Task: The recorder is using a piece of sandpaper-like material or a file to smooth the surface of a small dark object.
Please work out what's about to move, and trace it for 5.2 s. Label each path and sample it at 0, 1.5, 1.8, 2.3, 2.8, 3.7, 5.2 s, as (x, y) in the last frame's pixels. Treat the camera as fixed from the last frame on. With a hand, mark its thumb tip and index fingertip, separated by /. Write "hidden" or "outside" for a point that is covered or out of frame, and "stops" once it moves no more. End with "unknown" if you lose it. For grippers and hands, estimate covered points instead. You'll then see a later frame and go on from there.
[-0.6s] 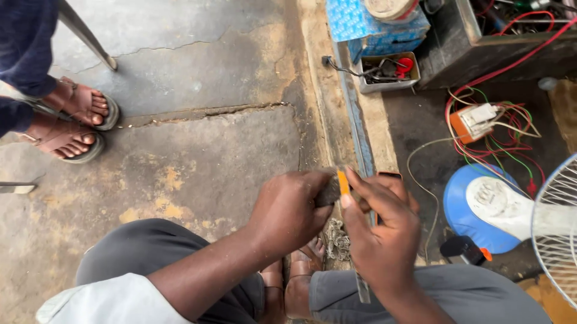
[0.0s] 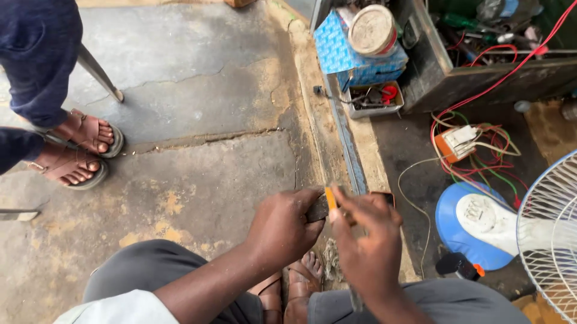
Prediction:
orange hacksaw blade: (331, 201) (340, 198) (339, 202) (339, 198) (340, 189) (334, 203) (336, 195)
left hand: (316, 215)/(318, 203) (316, 222)/(315, 211) (317, 220)/(315, 211) (316, 222)/(312, 213) (317, 221)/(314, 213) (315, 219)/(313, 209) (317, 221)/(311, 214)
right hand: (336, 214)/(338, 186) (340, 216)/(343, 184) (338, 215)/(340, 184) (337, 215)/(340, 183) (340, 203)/(344, 175) (334, 216)/(336, 187) (335, 209)/(340, 179)

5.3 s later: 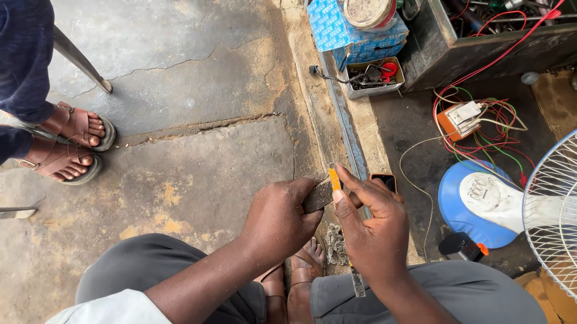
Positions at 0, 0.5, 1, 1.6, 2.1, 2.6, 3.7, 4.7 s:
orange hacksaw blade: (335, 183) (327, 195) (335, 185) (333, 187) (335, 183) (334, 181) (342, 176) (337, 177)
right hand: (335, 197)/(340, 167) (330, 207)/(332, 180) (334, 199)/(335, 171) (335, 198)/(338, 167) (335, 198)/(338, 168) (334, 196)/(335, 167) (340, 190)/(342, 162) (338, 192)/(338, 163)

